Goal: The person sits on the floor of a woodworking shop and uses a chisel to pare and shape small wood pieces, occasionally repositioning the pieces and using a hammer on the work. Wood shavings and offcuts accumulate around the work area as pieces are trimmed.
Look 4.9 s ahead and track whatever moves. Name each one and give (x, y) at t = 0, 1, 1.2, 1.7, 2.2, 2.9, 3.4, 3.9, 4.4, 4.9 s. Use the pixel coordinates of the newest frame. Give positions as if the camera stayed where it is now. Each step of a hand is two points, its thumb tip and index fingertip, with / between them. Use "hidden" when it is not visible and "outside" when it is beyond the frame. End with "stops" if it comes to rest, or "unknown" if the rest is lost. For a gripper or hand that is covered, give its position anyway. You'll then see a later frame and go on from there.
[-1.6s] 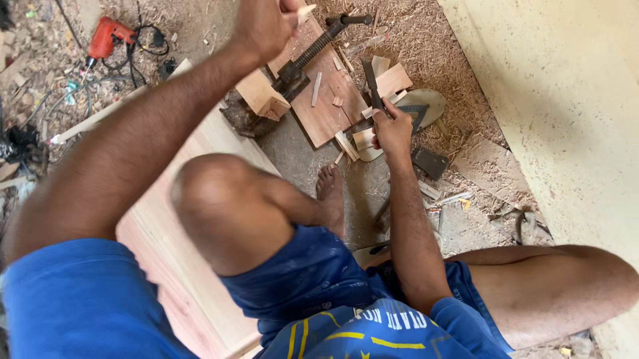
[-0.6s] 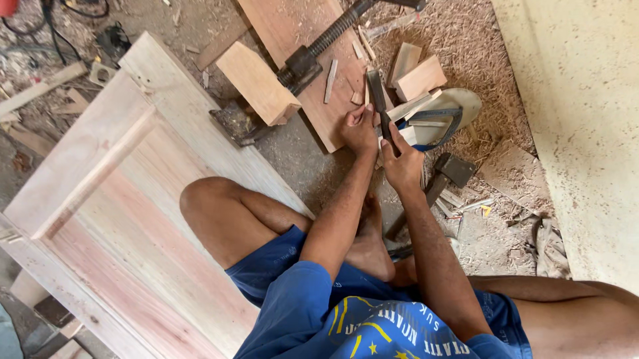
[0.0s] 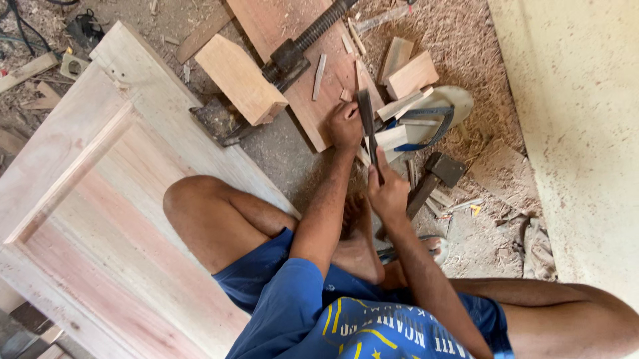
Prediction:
steel chisel: (370, 135) (376, 138) (372, 125) (374, 130) (409, 111) (378, 118) (373, 110) (369, 108) (369, 136) (367, 105)
thin wooden peg: (357, 80) (359, 82) (359, 77) (359, 70) (356, 77) (354, 86) (355, 89) (356, 95) (357, 81) (356, 91)
left hand: (359, 101)/(359, 96) (360, 103)/(360, 103) (359, 106)/(359, 102) (359, 90)/(357, 94) (375, 67)/(373, 65) (352, 98)/(356, 96) (361, 101)/(357, 100) (361, 100)/(358, 99) (356, 101)/(358, 99) (361, 101)/(361, 105)
right hand: (371, 150)/(382, 128) (375, 159)/(382, 138) (374, 161)/(383, 140) (377, 151)/(384, 129) (404, 150)/(420, 132) (378, 148)/(390, 128) (377, 140)/(386, 122) (375, 144)/(381, 127) (370, 159)/(380, 139) (369, 142)/(378, 122)

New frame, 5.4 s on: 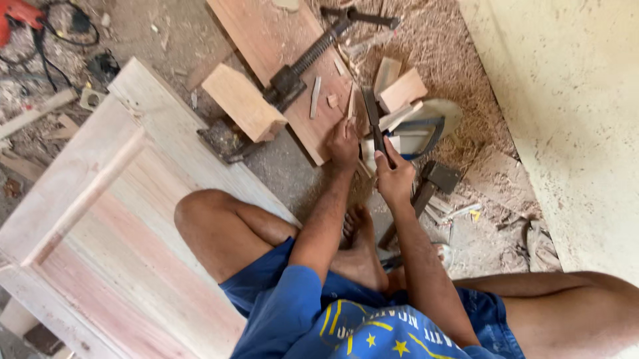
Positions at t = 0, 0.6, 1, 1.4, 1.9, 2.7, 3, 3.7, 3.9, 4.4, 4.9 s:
steel chisel: (375, 129) (363, 131) (362, 127) (375, 113) (378, 122) (435, 112) (404, 103) (424, 104) (412, 110) (370, 127) (361, 130)
thin wooden peg: (351, 104) (350, 110) (351, 117) (344, 100) (138, 139) (162, 151) stops
thin wooden peg: hidden hidden hidden hidden hidden (393, 123) (379, 152) (313, 99) (337, 92) (348, 104) (347, 90)
split wood strip: hidden hidden hidden hidden hidden (405, 127) (391, 157) (404, 143) stops
left hand: (350, 115)/(347, 110) (353, 115)/(351, 115) (355, 114)/(354, 114) (344, 113)/(342, 115) (141, 140)/(141, 149) (389, 141)/(389, 137) (383, 162)/(382, 156) (326, 96)/(311, 87) (327, 91)/(326, 81) (355, 117)/(344, 102) (354, 118)/(352, 112)
right hand: (374, 150)/(381, 134) (364, 158)/(374, 140) (363, 148)/(373, 129) (379, 135)/(380, 122) (385, 145)/(386, 132) (411, 152)/(422, 151) (383, 150)/(401, 136) (406, 149)/(422, 143) (397, 152)/(409, 146) (371, 161)/(384, 139) (366, 158)/(374, 136)

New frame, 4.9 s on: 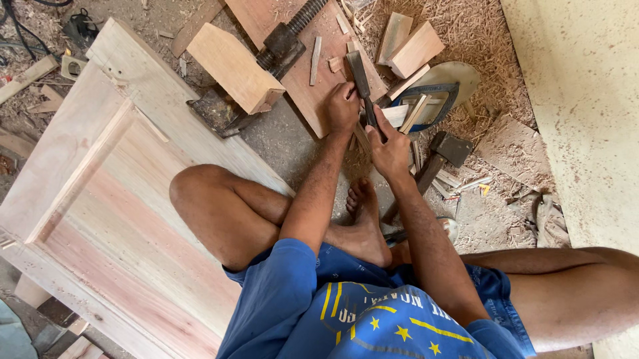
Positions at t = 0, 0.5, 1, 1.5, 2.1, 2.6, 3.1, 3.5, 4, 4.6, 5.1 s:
steel chisel: (365, 98) (379, 95) (370, 97) (370, 124) (367, 110) (368, 115) (370, 111) (367, 111) (362, 90) (361, 81) (371, 90)
thin wooden peg: (350, 52) (356, 64) (355, 59) (358, 60) (357, 54) (355, 54) (357, 55) (354, 56) (349, 67) (347, 61) (355, 64)
right hand: (371, 129)/(379, 104) (381, 129)/(390, 108) (374, 129)/(384, 108) (372, 157)/(382, 137) (371, 138)/(379, 118) (367, 128)/(374, 106) (374, 142)/(382, 121) (369, 132)/(378, 110) (368, 117)/(375, 93) (370, 115)/(377, 93) (374, 117)/(385, 94)

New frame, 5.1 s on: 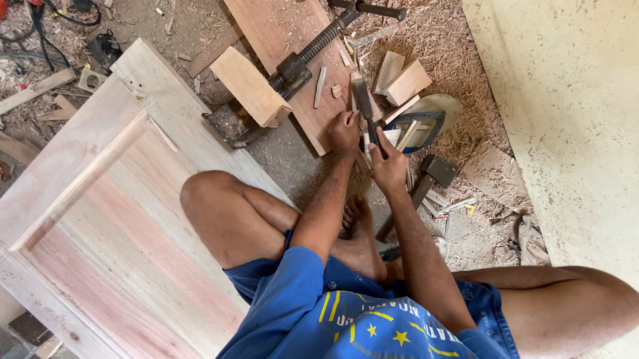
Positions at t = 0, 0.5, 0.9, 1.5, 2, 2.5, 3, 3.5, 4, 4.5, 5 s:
steel chisel: (368, 119) (366, 147) (362, 118) (365, 136) (365, 141) (362, 114) (382, 127) (369, 119) (368, 137) (366, 139) (368, 143)
right hand: (371, 142)/(380, 123) (365, 160)/(376, 142) (362, 148)/(371, 131) (367, 161)/(375, 143) (366, 156)/(374, 137) (363, 139)/(370, 121) (379, 144)/(385, 129) (370, 142)/(380, 123) (370, 161)/(380, 144) (370, 165)/(379, 147) (367, 153)/(374, 136)

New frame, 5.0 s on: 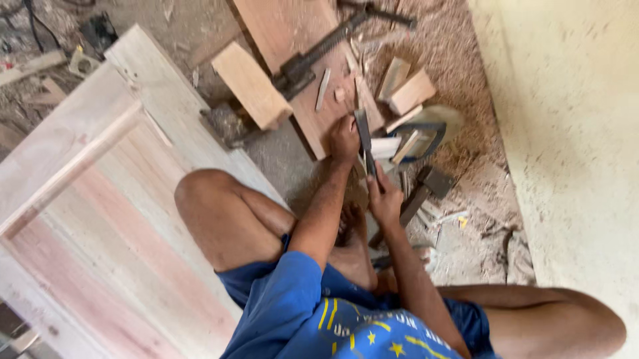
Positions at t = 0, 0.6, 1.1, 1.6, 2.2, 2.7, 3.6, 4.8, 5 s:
steel chisel: (367, 150) (362, 118) (365, 150) (364, 126) (364, 119) (380, 130) (365, 153) (362, 120) (362, 132)
right hand: (366, 159)/(374, 142) (370, 162)/(375, 144) (366, 166)/(375, 149) (365, 152)/(374, 135) (365, 144)/(371, 126) (376, 151)/(385, 134) (363, 154)/(372, 137) (362, 140)/(369, 121) (362, 134)/(370, 113)

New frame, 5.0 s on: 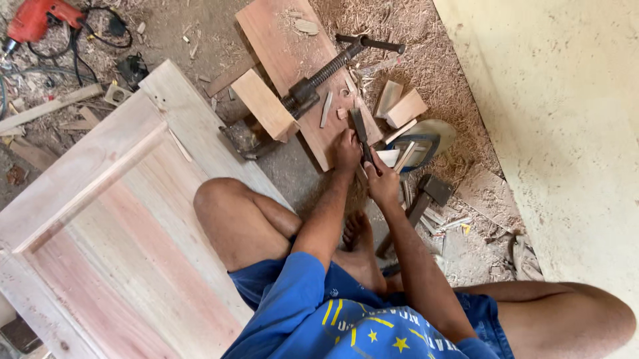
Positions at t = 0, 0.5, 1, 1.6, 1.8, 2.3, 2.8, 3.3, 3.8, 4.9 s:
steel chisel: (363, 143) (412, 119) (424, 121) (382, 144) (391, 138) (421, 140) (389, 137) (373, 140) (372, 139) (365, 170)
thin wooden peg: (352, 120) (265, 134) (164, 151) stops
thin wooden peg: (359, 174) (359, 174) (359, 174) (364, 165) (361, 166) (337, 148) (355, 114) stops
short wood sliver: hidden (361, 169) (361, 169) (367, 163) (371, 162) (402, 167) hidden hidden hidden (402, 177)
left hand: (357, 125)/(356, 124) (277, 117)/(277, 117) (278, 144)/(275, 144) (364, 170)/(362, 168) (363, 162)/(366, 162) (334, 153)/(335, 142) (358, 117)/(355, 115) (357, 122)/(352, 121) (358, 133)/(357, 129) (351, 136)/(352, 132)
right hand: (363, 145)/(370, 126) (409, 141)/(412, 125) (419, 142)/(414, 142) (364, 176)/(374, 166) (371, 174)/(381, 164) (407, 179)/(419, 173) (387, 167)/(400, 150) (376, 160)/(383, 143) (376, 162)/(381, 149) (365, 194)/(373, 178)

